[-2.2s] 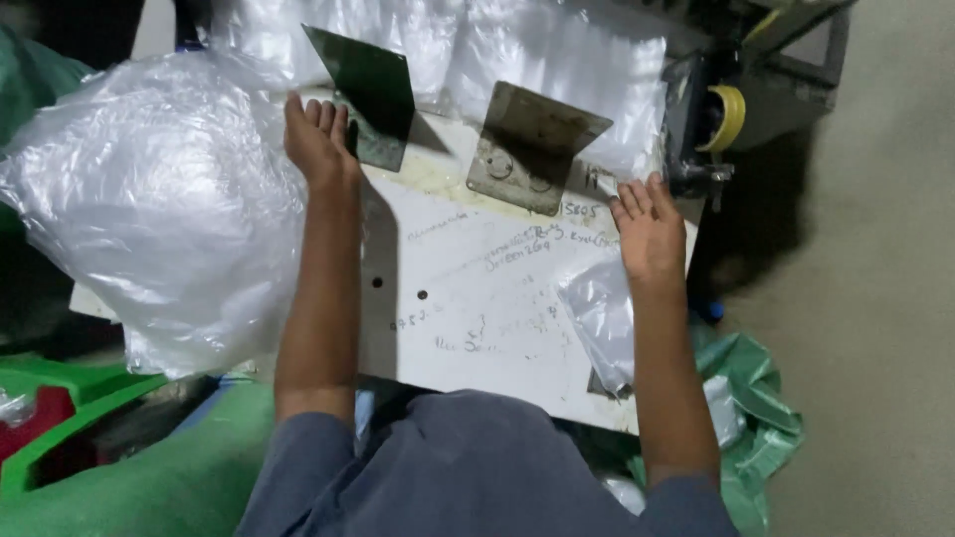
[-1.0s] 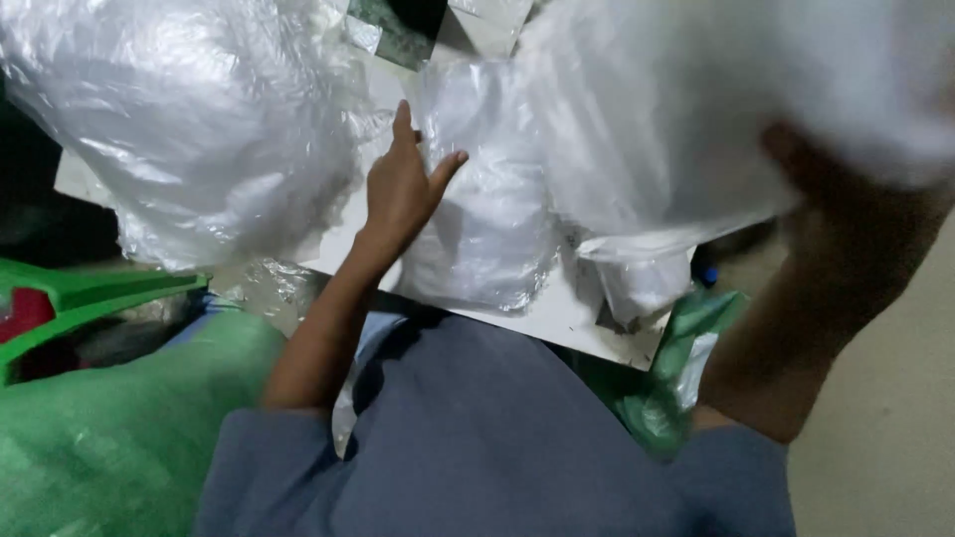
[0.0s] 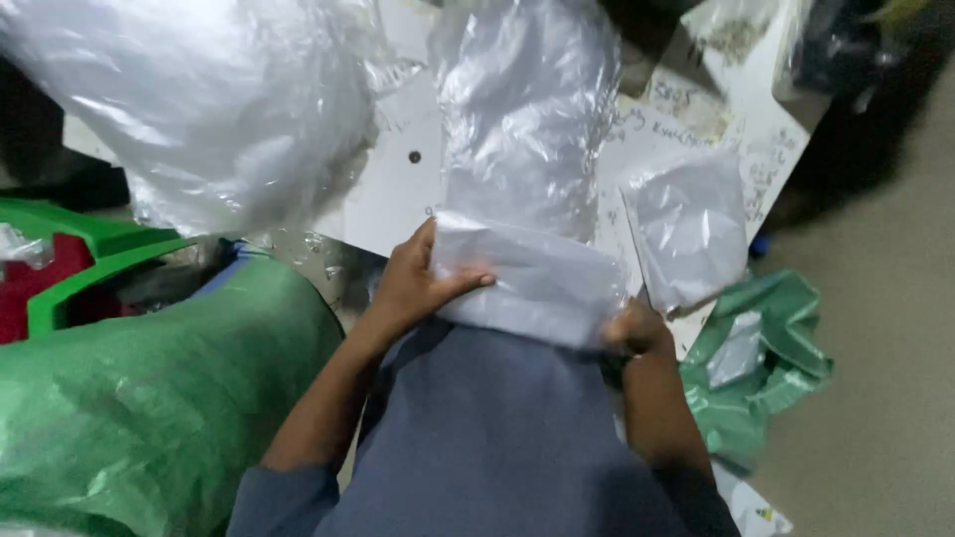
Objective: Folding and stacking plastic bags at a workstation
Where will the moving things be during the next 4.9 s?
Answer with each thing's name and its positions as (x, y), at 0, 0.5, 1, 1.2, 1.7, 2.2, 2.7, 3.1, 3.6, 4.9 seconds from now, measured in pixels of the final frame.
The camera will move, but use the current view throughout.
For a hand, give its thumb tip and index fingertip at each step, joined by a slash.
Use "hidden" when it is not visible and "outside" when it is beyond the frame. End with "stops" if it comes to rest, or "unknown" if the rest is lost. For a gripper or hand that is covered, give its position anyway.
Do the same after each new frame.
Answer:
stack of clear plastic bags: (530, 283) (500, 201) (611, 200) (605, 212) (547, 216) (518, 262) (542, 250) (537, 197) (692, 225) (692, 225)
stack of clear plastic bags: (525, 119) (525, 119) (525, 119) (525, 119) (525, 119) (525, 119) (525, 119) (525, 119) (524, 172) (544, 244)
single clear plastic bag: hidden hidden hidden hidden (398, 135) (423, 185) (531, 200) (532, 189) (692, 225) (692, 225)
left hand: (492, 278)/(459, 232) (497, 183)/(493, 194) (370, 418)/(469, 395) (286, 133)/(253, 131) (414, 180)/(410, 194) (479, 200)/(482, 200) (540, 250)/(548, 236) (636, 332)/(645, 315) (513, 139)/(499, 141) (508, 237)/(470, 181)
right hand: (549, 259)/(525, 225) (541, 273)/(544, 212) (575, 252)/(578, 207) (567, 258)/(577, 211) (512, 275)/(547, 223) (515, 285)/(510, 262) (573, 241)/(545, 217) (597, 257)/(602, 214) (585, 160)/(627, 138) (583, 262)/(572, 238)

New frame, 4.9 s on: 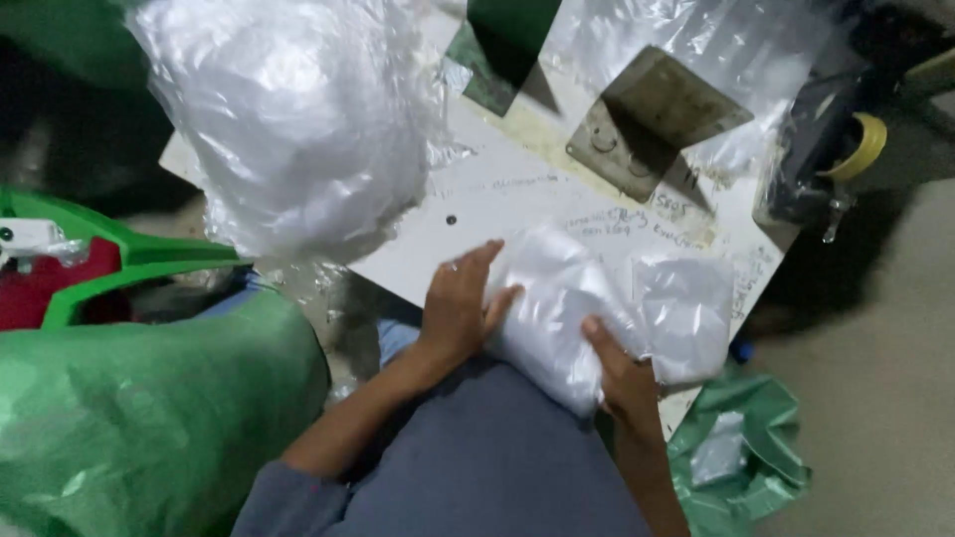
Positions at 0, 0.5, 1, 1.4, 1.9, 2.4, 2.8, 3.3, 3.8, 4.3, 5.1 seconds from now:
stack of clear plastic bags: (560, 313) (611, 285) (529, 256) (524, 263) (520, 304) (585, 295) (614, 298) (600, 311) (621, 285) (585, 290) (554, 294)
single clear plastic bag: hidden hidden hidden hidden hidden hidden (399, 174) (481, 207) (535, 268) (560, 282) (549, 295)
left hand: (527, 304)/(503, 253) (540, 333)/(521, 271) (513, 285)/(509, 258) (528, 287)/(528, 239) (486, 319)/(459, 244) (356, 185)/(342, 186) (435, 237)/(392, 159) (479, 240)/(476, 243) (530, 267)/(528, 273) (619, 345)/(631, 333) (555, 269)/(560, 248)
right hand: (585, 340)/(577, 318) (627, 307)/(652, 288) (552, 277)/(556, 262) (550, 262)/(573, 232) (546, 322)/(575, 300) (600, 313)/(623, 301) (617, 329)/(628, 317) (611, 329)/(629, 318) (608, 330)/(619, 312) (596, 327)/(585, 313) (582, 258)/(591, 228)

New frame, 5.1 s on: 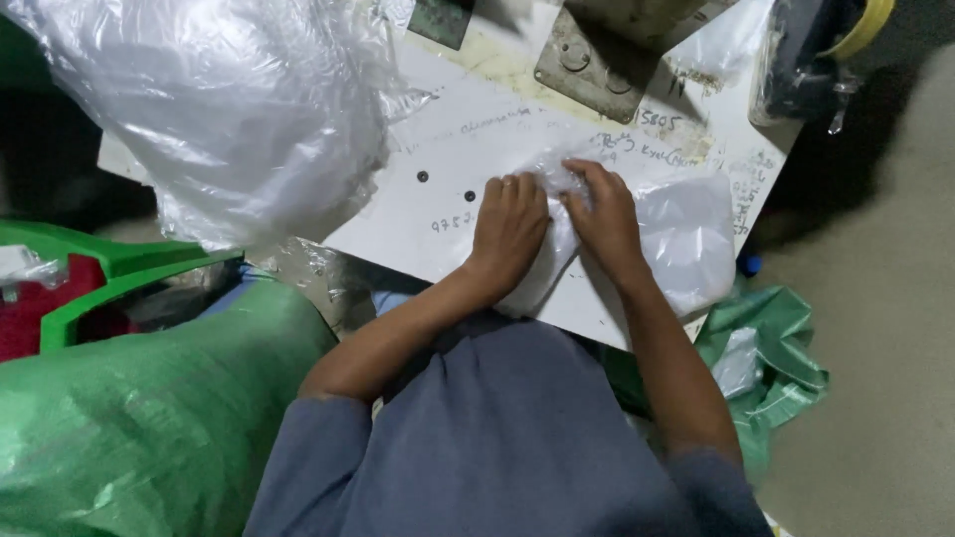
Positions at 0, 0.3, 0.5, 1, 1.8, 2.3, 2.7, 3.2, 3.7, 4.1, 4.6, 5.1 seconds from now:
stack of clear plastic bags: (540, 239) (537, 220) (540, 256) (532, 250) (519, 197) (523, 211) (503, 200) (497, 211) (534, 258) (530, 254) (629, 297) (606, 273)
single clear plastic bag: (540, 239) (537, 220) (540, 256) (532, 250) (519, 197) (523, 211) (503, 200) (497, 211) (534, 258) (530, 254) (629, 297) (606, 273)
left hand: (543, 211)/(544, 187) (534, 195)/(537, 177) (551, 228)/(552, 205) (523, 210)/(528, 200) (500, 209)/(484, 202) (519, 227)/(513, 232) (541, 238)/(538, 238) (563, 238)/(567, 244) (510, 216)/(501, 195) (507, 213)/(497, 197) (635, 242)/(632, 222) (601, 227)/(597, 190)
right hand: (568, 194)/(574, 160) (520, 265)/(530, 228) (547, 254)/(586, 180) (521, 246)/(540, 209) (902, 63)/(899, 85) unknown

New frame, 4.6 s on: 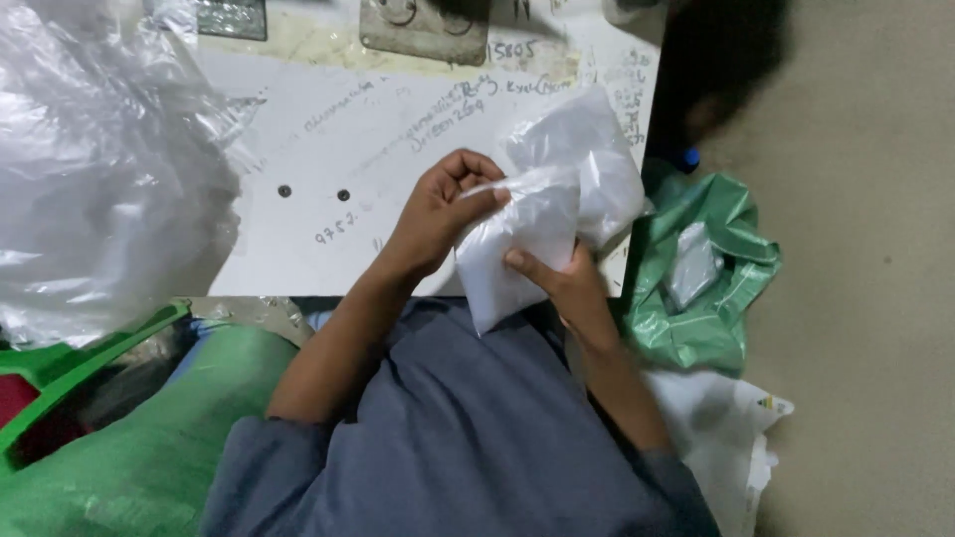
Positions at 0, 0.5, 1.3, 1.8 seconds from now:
stack of clear plastic bags: (518, 246) (480, 233) (397, 186) (395, 179)
single clear plastic bag: (518, 246) (480, 233) (397, 186) (395, 179)
left hand: (499, 190)/(492, 168) (449, 189)/(443, 147) (359, 162)/(379, 162) (360, 165)/(375, 154)
right hand: (511, 248)/(526, 230) (491, 224)/(497, 213) outside/(684, 4) outside/(699, 3)

